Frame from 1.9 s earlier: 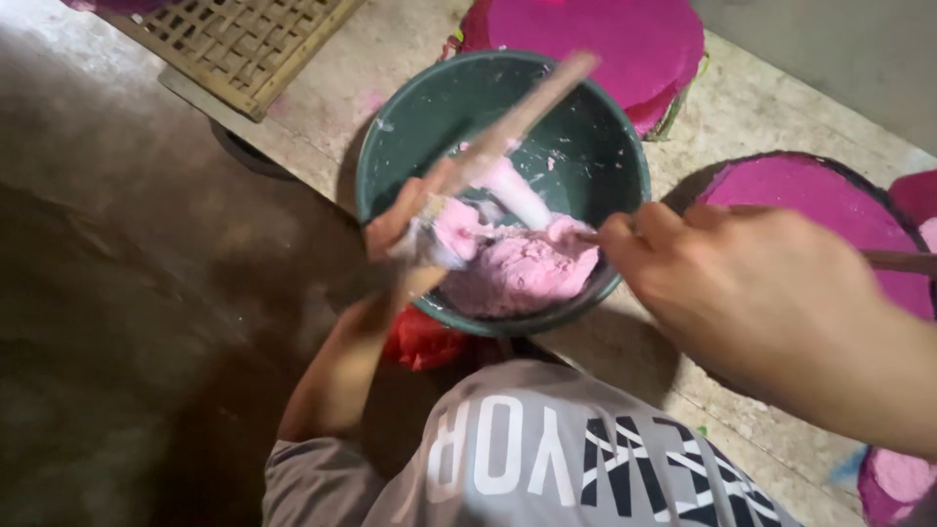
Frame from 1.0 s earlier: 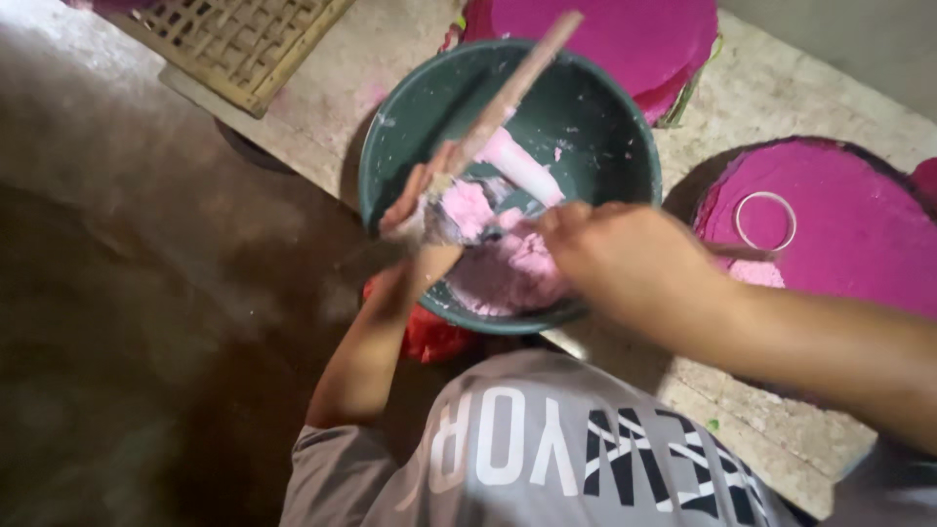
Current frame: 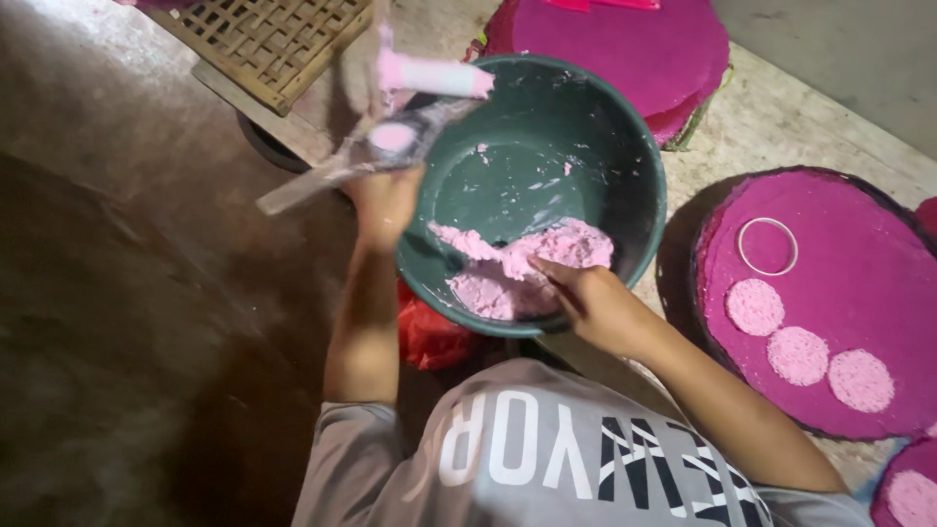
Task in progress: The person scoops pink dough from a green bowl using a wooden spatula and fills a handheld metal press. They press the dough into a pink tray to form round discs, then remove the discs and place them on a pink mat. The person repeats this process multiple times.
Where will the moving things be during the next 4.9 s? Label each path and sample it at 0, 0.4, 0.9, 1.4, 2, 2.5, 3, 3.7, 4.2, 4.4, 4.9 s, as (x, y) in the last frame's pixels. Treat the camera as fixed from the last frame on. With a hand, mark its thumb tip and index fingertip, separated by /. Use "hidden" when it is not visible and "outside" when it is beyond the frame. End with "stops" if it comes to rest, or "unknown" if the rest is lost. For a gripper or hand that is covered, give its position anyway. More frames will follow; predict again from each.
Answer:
wooden dough press with brass barrel: (389, 135) (644, 236) (796, 442) (870, 405) outside outside (862, 391) (809, 294) (824, 295) (808, 285) (823, 293)
wooden spatula: (505, 258) (522, 271) (543, 287) stops
white ring mold: (767, 246) (767, 246) (767, 246) (767, 246) (767, 246) (760, 325) (740, 334) stops
round black-rimmed tray with pink liner: (817, 300) (817, 300) (817, 300) (817, 300) (798, 303) (814, 305) stops
left hand: (418, 154)/(395, 117) (592, 306)/(613, 298) (727, 439)/(759, 396) (831, 432)/(864, 388) (688, 302)/(676, 264) (728, 362)/(755, 346) (815, 243)/(872, 256) (719, 208)/(737, 202) (740, 203)/(760, 209) (729, 186)/(754, 194) (750, 201)/(772, 204)
right hand: (562, 298)/(531, 258) (773, 221)/(761, 117) (880, 524)/outside outside/(857, 429) outside outside/(923, 446) outside/(857, 467) (880, 346)/(847, 399) (890, 342)/(871, 384) (864, 340)/(837, 363) (885, 342)/(865, 386)

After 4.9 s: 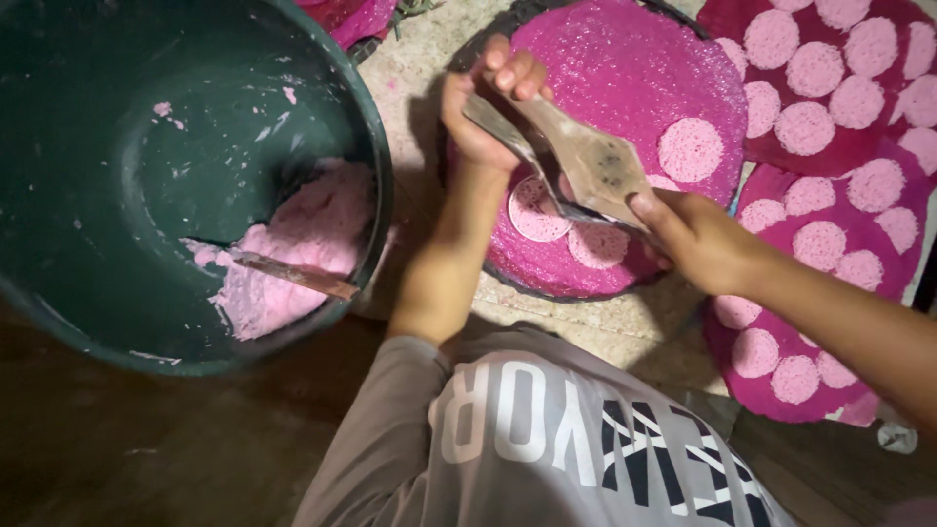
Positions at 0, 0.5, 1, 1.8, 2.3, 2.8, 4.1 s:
wooden dough press with brass barrel: (574, 164) (564, 165) (749, 197) (790, 225) (640, 202) (528, 165) (539, 155)
white ring mold: (540, 209) (540, 209) (543, 214) (529, 157) (536, 107) stops
left hand: (469, 74)/(490, 72) (451, 64)/(502, 51) (541, 253)/(550, 164) (519, 213)/(519, 193) (522, 132)/(535, 103) (394, 83)/(429, 102) (423, 65)/(452, 85)
right hand: (638, 199)/(639, 241) (629, 215)/(609, 213) (806, 298)/(717, 236) (829, 327)/(743, 250) (717, 257)/(648, 283) (588, 183)/(591, 208) (600, 165)/(610, 194)

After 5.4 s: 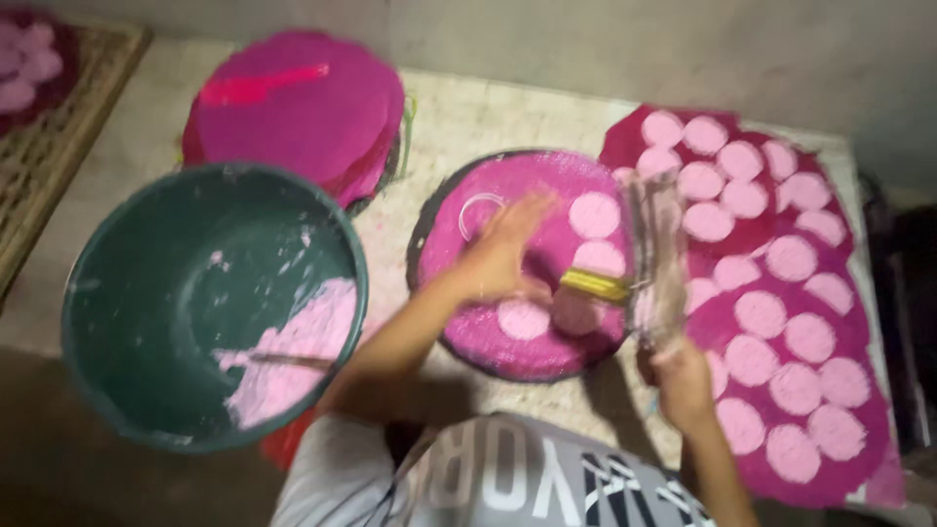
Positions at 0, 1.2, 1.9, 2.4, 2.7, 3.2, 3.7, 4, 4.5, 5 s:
wooden dough press with brass barrel: (647, 271) (161, 512) (70, 449) (108, 448) (102, 436) (44, 407) (198, 378) (167, 377) (126, 390) (138, 340)
wooden spatula: (286, 360) (286, 360) (283, 342) (317, 343) (316, 339) (312, 330) (368, 304) (428, 268) (407, 271) (144, 311)
lump of pink dough: (296, 351) (296, 351) (296, 351) (262, 385) (222, 379) outside stops
left hand: (547, 300)/(558, 199) outside/(191, 499) (127, 444)/(107, 433) (161, 426)/(123, 410) (167, 423)/(119, 401) (92, 395)/outside (227, 378)/(186, 337) (178, 381)/(137, 338) (140, 380)/(74, 332) (156, 344)/(141, 329)
right hand: (658, 339)/(643, 348) (304, 479)/(319, 427) (249, 385)/(234, 356) (285, 390)/(284, 364) (263, 401)/(269, 393) (263, 372)/(266, 363) (222, 400)/(196, 385) (254, 382)/(220, 360) (224, 385)/(212, 367) (185, 374)/(51, 346)

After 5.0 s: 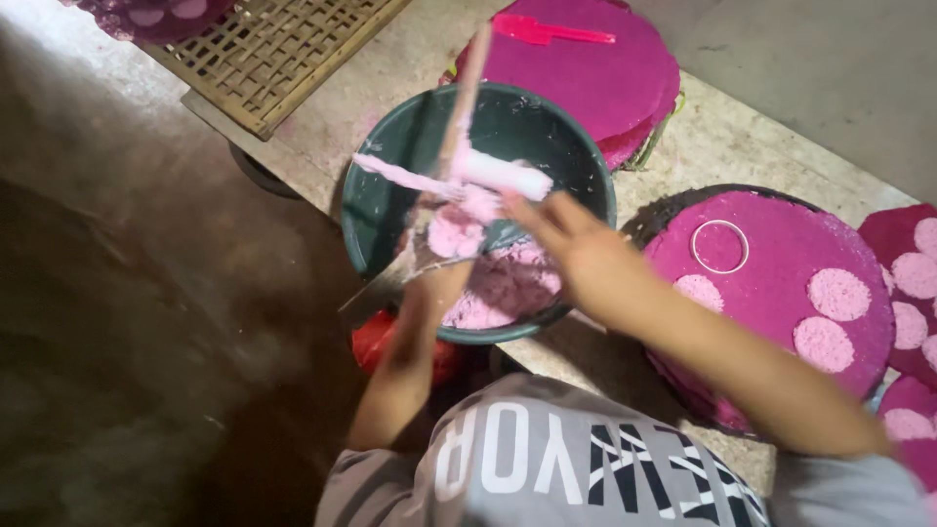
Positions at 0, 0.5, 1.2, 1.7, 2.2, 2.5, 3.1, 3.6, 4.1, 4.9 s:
wooden dough press with brass barrel: (451, 217) (443, 206) (453, 215) (409, 197) (431, 200) (411, 184) (474, 219) (457, 232) (398, 190) (378, 162)
wooden spatula: (468, 195) (506, 213) (475, 196) (481, 222) (515, 233) (480, 286) (532, 226) (529, 239) (445, 191) (471, 195)
left hand: (464, 227)/(456, 209) (464, 228)/(446, 204) (474, 246)/(468, 226) (434, 202)/(409, 175) (438, 200)/(419, 174) (440, 205)/(392, 158) (478, 235)/(460, 174) (466, 254)/(456, 204) (409, 219)/(390, 168) (409, 198)/(403, 179)
right hand: (568, 267)/(505, 194) (554, 251)/(536, 256) (531, 241)/(520, 267) (536, 268)/(519, 226) (556, 258)/(535, 228) (543, 303)/(516, 275) (561, 247)/(544, 228) (553, 262)/(543, 245) (506, 233)/(476, 182) (497, 241)/(480, 207)

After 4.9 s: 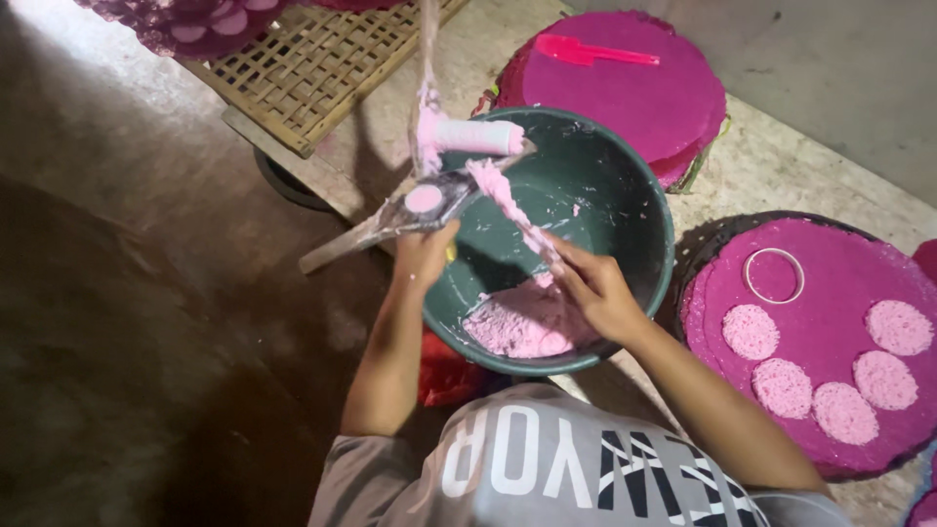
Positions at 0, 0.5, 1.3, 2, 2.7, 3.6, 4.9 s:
wooden dough press with brass barrel: (425, 187) (529, 236) (903, 497) outside outside (910, 415) (838, 334)
wooden spatula: (524, 227) (554, 264) (601, 321) stops
round black-rimmed tray with pink liner: (813, 344) (813, 344) (813, 344) (790, 342) (844, 349) stops
left hand: (454, 224)/(448, 204) (525, 284)/(537, 269) (850, 495)/(856, 473) (705, 263)/(696, 239) (741, 400)/(744, 350) (848, 306)/(904, 289) (768, 232)/(786, 238)
right hand: (550, 274)/(533, 239) (612, 279)/(621, 214) outside outside/(919, 513) outside outside/(886, 494) (900, 391)/(855, 400)

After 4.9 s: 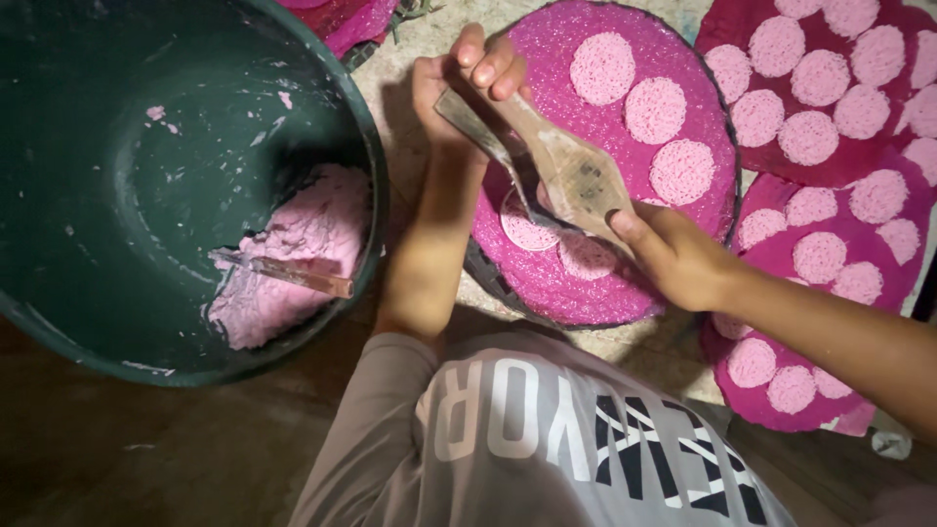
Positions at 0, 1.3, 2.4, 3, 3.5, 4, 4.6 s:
wooden dough press with brass barrel: (556, 173) (734, 213) (751, 229) (625, 148) (638, 134) (652, 157) (640, 139)
white ring mold: (531, 220) (533, 221) (612, 181) (598, 183) stops
left hand: (446, 64)/(462, 68) (532, 259)/(546, 171) (674, 169)/(669, 101) (510, 34)/(531, 64) (540, 26)/(550, 50) (557, 54)/(569, 71) (546, 14)/(570, 30)
right hand: (620, 217)/(604, 224) (787, 301)/(692, 253) (819, 302)/(715, 282) (684, 172)/(686, 234) (691, 163)/(693, 192) (706, 172)/(712, 226) (693, 165)/(679, 201)

